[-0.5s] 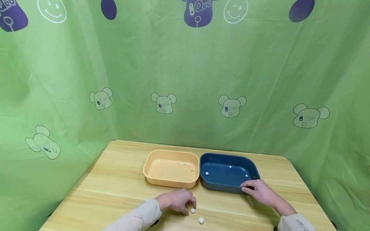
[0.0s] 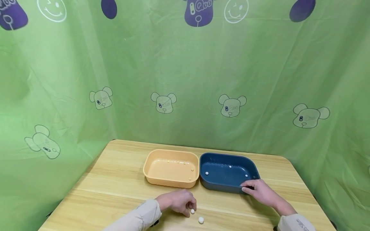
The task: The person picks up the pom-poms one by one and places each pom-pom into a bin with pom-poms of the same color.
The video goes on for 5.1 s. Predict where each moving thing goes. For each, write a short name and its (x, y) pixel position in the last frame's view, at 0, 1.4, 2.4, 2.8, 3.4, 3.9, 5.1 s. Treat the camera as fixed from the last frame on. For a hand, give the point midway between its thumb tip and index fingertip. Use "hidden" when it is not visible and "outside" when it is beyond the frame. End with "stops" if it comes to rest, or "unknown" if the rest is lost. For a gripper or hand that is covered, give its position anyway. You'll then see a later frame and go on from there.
small white pom-pom: (193, 211) (198, 204) (203, 191) (205, 188) (207, 183) (211, 180) (219, 172)
left hand: (200, 212) (207, 205) (212, 193) (214, 189) (216, 184) (221, 180) (228, 173)

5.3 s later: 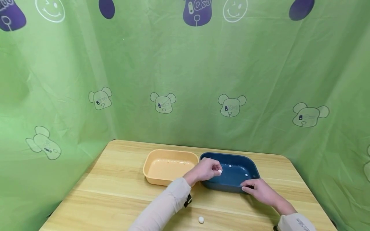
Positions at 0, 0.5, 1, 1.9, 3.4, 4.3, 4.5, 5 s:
left hand: (230, 172) (232, 170) (232, 169) (232, 169) (226, 172) (217, 203) (214, 209) (210, 218)

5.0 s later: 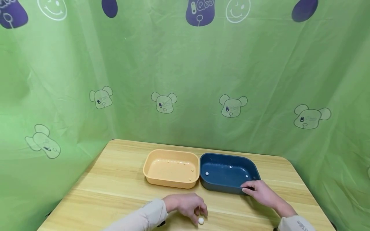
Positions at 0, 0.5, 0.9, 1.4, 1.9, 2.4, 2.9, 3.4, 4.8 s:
larger white pom-pom: (201, 221) (201, 220) (202, 219) (205, 214) (208, 206) (211, 198) (214, 189) (217, 183) (222, 170)
left hand: (211, 219) (211, 220) (211, 220) (214, 215) (217, 207) (220, 199) (223, 190) (227, 184) (232, 171)

